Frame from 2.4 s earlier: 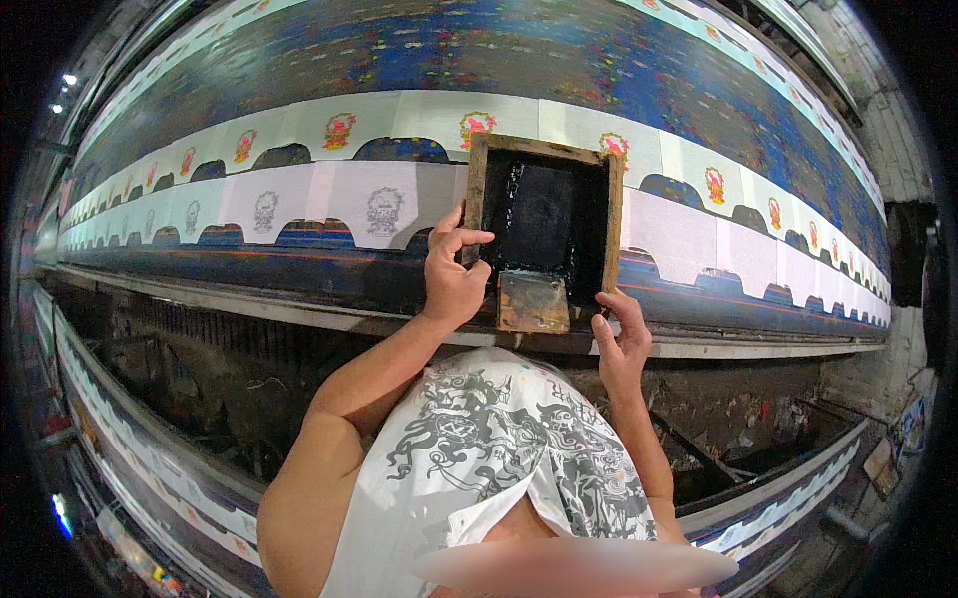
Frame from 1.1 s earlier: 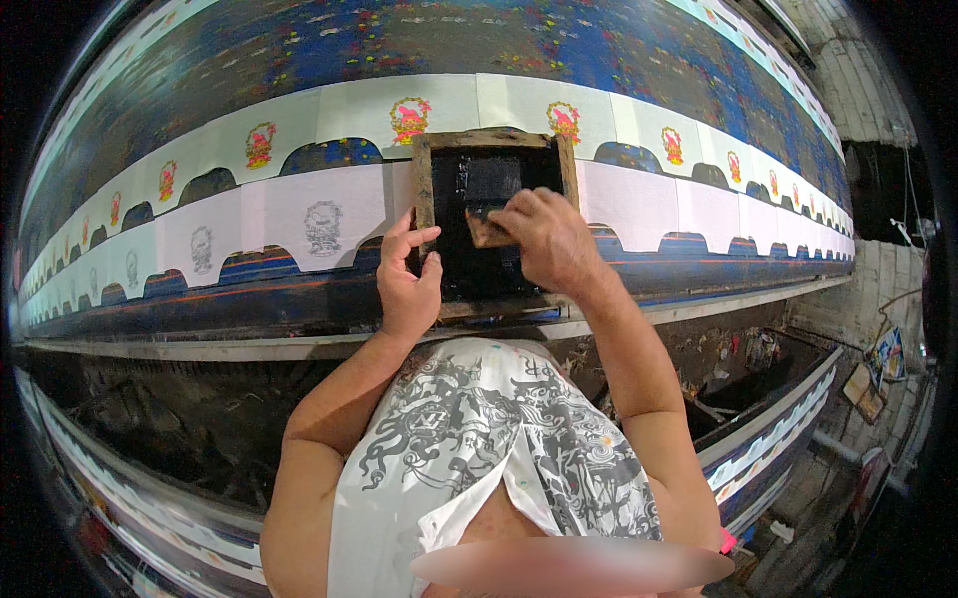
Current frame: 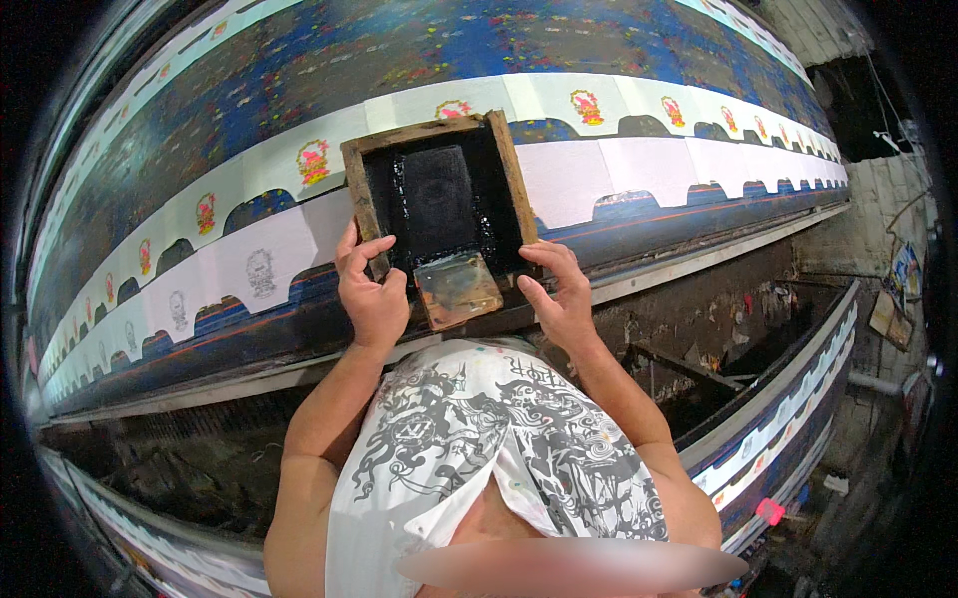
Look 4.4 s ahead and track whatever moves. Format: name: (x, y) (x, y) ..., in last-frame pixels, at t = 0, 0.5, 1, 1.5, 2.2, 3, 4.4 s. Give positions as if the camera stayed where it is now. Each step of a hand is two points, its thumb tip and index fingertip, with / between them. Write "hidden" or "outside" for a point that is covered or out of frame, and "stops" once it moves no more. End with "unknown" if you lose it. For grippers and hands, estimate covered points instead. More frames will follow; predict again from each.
wooden screen-printing frame with black ink: (440, 209) (553, 191) (556, 192) (561, 194) (561, 194) (557, 194) (660, 176)
small wooden squeegee: (457, 290) (569, 264) (580, 255) (573, 190) (560, 147) (570, 218) (682, 235)
left hand: (391, 269)/(391, 243) (504, 246)/(509, 220) (511, 244)/(513, 217) (745, 368)/(782, 342) (801, 452)/(823, 390) (509, 242)/(498, 206) (626, 218)/(634, 193)
right hand: (519, 282)/(524, 254) (619, 259)/(623, 236) (596, 272)/(580, 255) (601, 190)/(583, 180) (587, 151)/(567, 138) (594, 230)/(568, 212) (709, 239)/(715, 221)

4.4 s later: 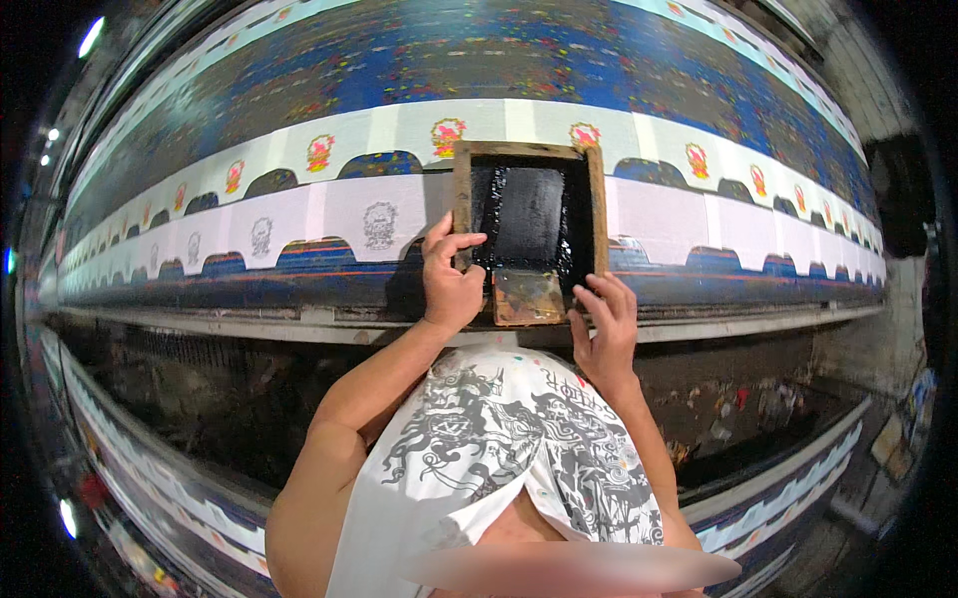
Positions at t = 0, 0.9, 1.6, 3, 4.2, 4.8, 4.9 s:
wooden screen-printing frame with black ink: (528, 224) (537, 231) (537, 228) (658, 232) (654, 227) (648, 232) (656, 230)
small wooden squeegee: (528, 298) (540, 189) (533, 293) (675, 297) (664, 269) (649, 294) (655, 296)
left hand: (469, 266)/(478, 240) (479, 261)/(481, 241) (482, 265)/(482, 230) (611, 266)/(623, 242) (612, 259)/(618, 231) (598, 263)/(612, 236) (606, 262)/(622, 239)
right hand: (571, 312)/(578, 290) (560, 195)/(543, 185) (543, 313)/(526, 286) (688, 324)/(695, 299) (675, 282)/(662, 265) (695, 294)/(703, 274) (699, 298)/(706, 278)

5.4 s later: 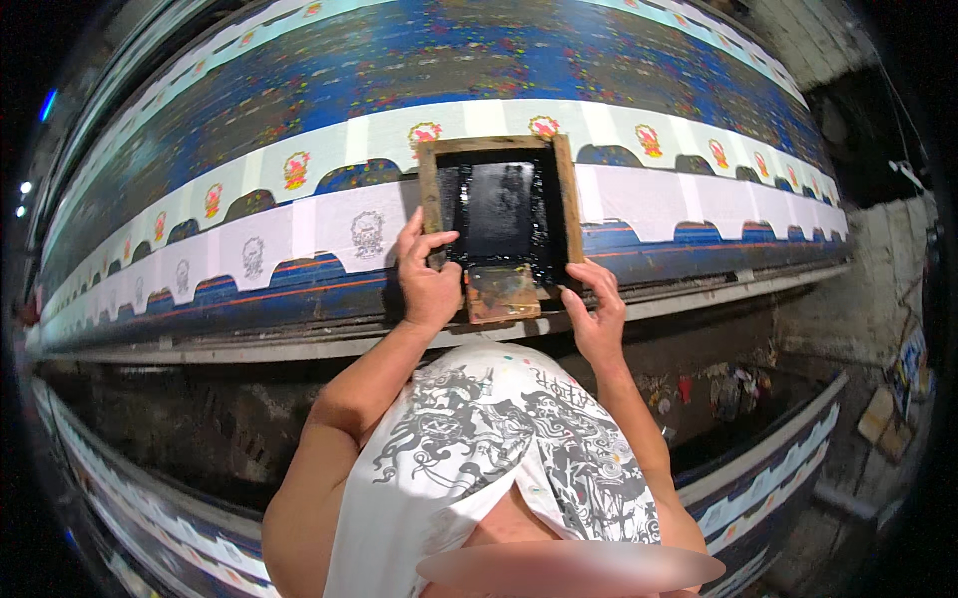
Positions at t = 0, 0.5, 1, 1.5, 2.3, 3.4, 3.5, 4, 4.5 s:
wooden screen-printing frame with black ink: (498, 217) (521, 218) (523, 222) (520, 225) (523, 223) (647, 212) stops
small wooden squeegee: (501, 293) (527, 286) (530, 220) (523, 202) (529, 291) (667, 273) (670, 273) (660, 178) (666, 239)
left hand: (445, 263)/(452, 239) (472, 259)/(478, 236) (473, 260)/(477, 238) (469, 257)/(470, 240) (468, 266)/(470, 231) (604, 252)/(614, 230) (605, 252)/(614, 231) (600, 241)/(602, 219) (600, 244)/(605, 226)
right hand: (564, 294)/(570, 270) (532, 315)/(527, 289) (552, 222)/(539, 215) (544, 208)/(527, 199) (569, 290)/(575, 264) (669, 302)/(669, 279) (672, 292)/(665, 271) (674, 189)/(659, 177) (673, 252)/(661, 235)

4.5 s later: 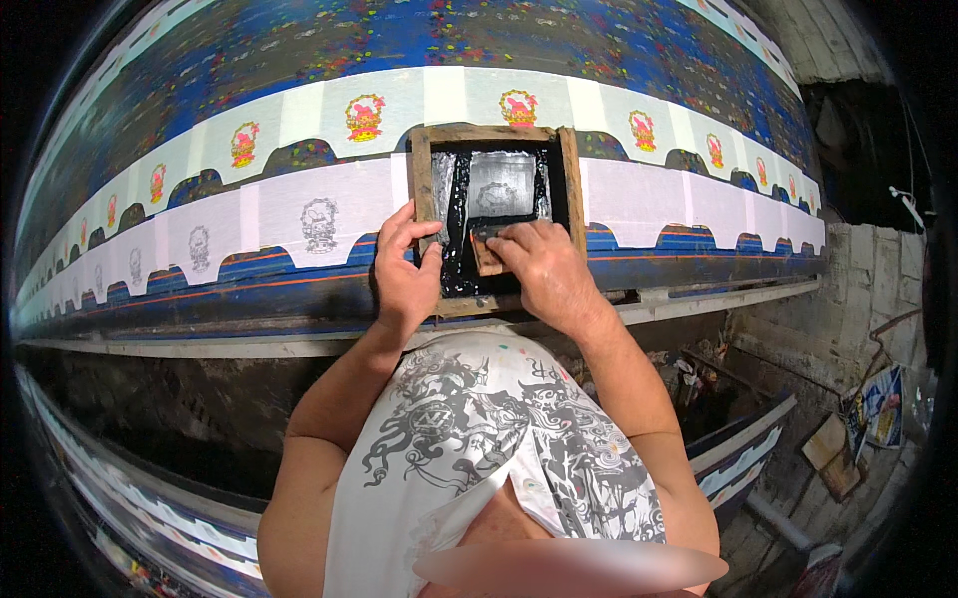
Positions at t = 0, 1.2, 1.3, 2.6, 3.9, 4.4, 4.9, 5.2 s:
wooden screen-printing frame with black ink: (498, 217) (625, 219) (627, 215) (641, 209) (721, 219) stops
small wooden squeegee: (506, 247) (608, 279) (610, 276) (636, 220) (694, 270) (712, 269) (713, 186) (711, 183)
left hand: (433, 247)/(435, 227) (564, 245)/(578, 226) (566, 244)/(579, 225) (590, 236)/(601, 224) (681, 243)/(694, 229) (683, 242)/(694, 225) (686, 244)/(697, 229) (684, 245)/(696, 232)
right hand: (515, 264)/(498, 241) (665, 285)/(673, 266) (668, 284)/(676, 266) (664, 238)/(652, 223) (739, 282)/(748, 265) (732, 289)/(736, 271) (747, 204)/(737, 191) (744, 199)/(734, 185)

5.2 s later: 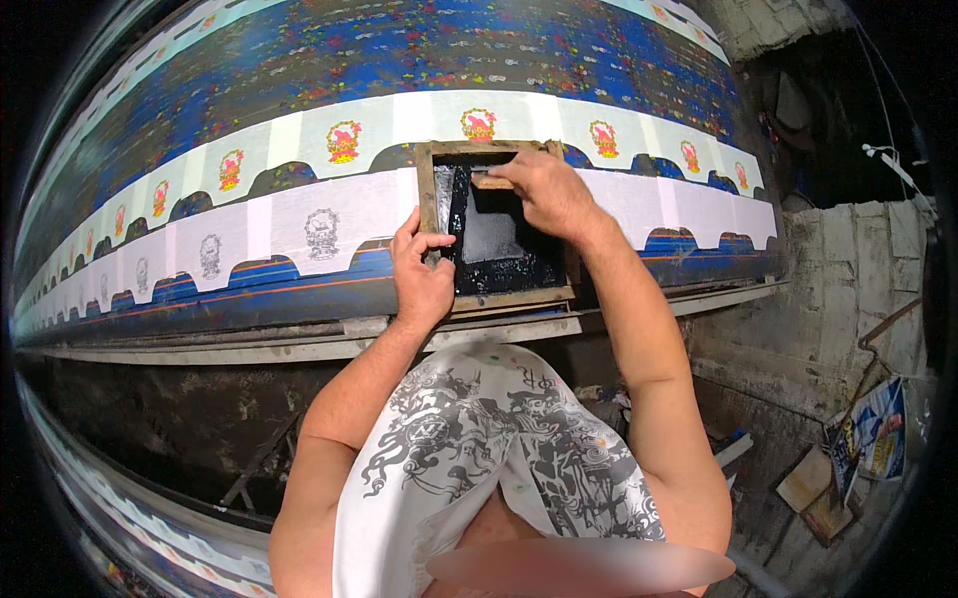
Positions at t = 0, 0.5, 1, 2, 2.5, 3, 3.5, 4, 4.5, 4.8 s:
wooden screen-printing frame with black ink: (494, 224) (494, 226) (535, 213) (619, 215) (614, 223) (617, 222) (627, 218) (699, 218) stops
small wooden squeegee: (501, 179) (500, 292) (673, 303) (620, 279) (604, 195) (612, 242) (601, 285) (673, 279) (693, 275) (698, 268)
left hand: (439, 263)/(448, 245) (436, 264)/(443, 243) (472, 246)/(479, 222) (570, 254)/(580, 236) (564, 247)/(567, 232) (566, 248)/(563, 214) (561, 255)/(568, 222) (658, 247)/(669, 228) (667, 250)/(676, 231) (667, 250)/(675, 231)
right hand: (524, 186)/(496, 172) (510, 304)/(495, 292) (607, 394)/(614, 374) (649, 291)/(636, 276) (642, 197)/(626, 193) (649, 250)/(632, 233) (662, 290)/(671, 266) (726, 279)/(732, 262) (722, 303)/(727, 279) (731, 269)/(725, 259)

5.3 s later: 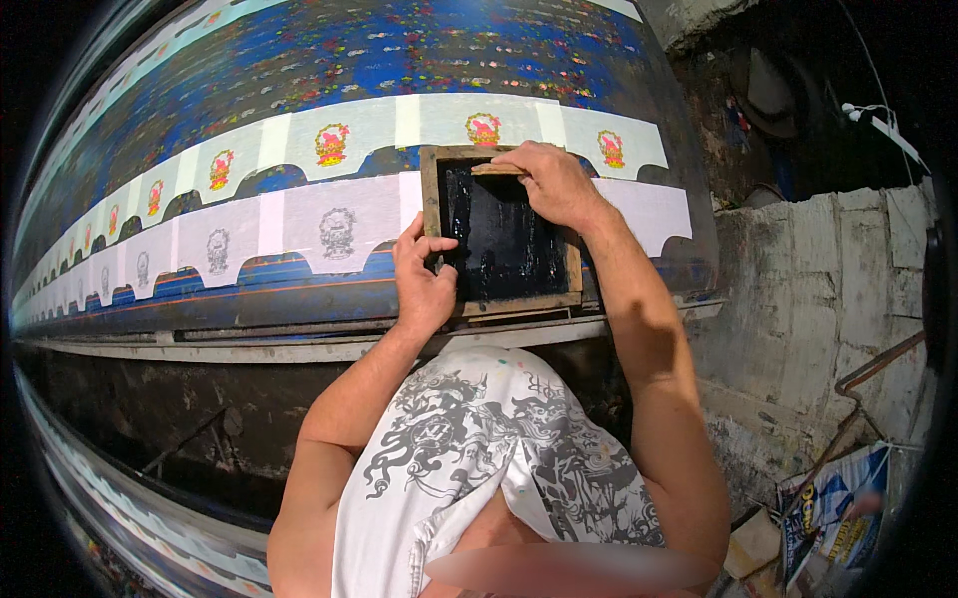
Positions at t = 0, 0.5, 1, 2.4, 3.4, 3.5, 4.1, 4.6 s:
wooden screen-printing frame with black ink: (500, 229) (499, 227) (501, 221) (640, 227) (639, 224) (643, 220) (721, 267) (705, 258)
small wooden squeegee: (501, 169) (500, 268) (504, 300) (656, 263) (652, 282) (652, 284) (714, 333) (711, 322)
left hand: (443, 271)/(450, 246) (443, 273)/(449, 249) (435, 268)/(440, 242) (597, 262)/(606, 247) (595, 258)/(605, 241) (599, 254)/(607, 238) (690, 315)/(697, 303) (681, 312)/(689, 300)
right hand: (522, 172)/(499, 159) (518, 280)/(495, 263) (559, 299)/(572, 273) (677, 264)/(661, 254) (661, 294)/(648, 278) (663, 310)/(657, 288) (750, 272)/(730, 268) (737, 252)/(723, 254)

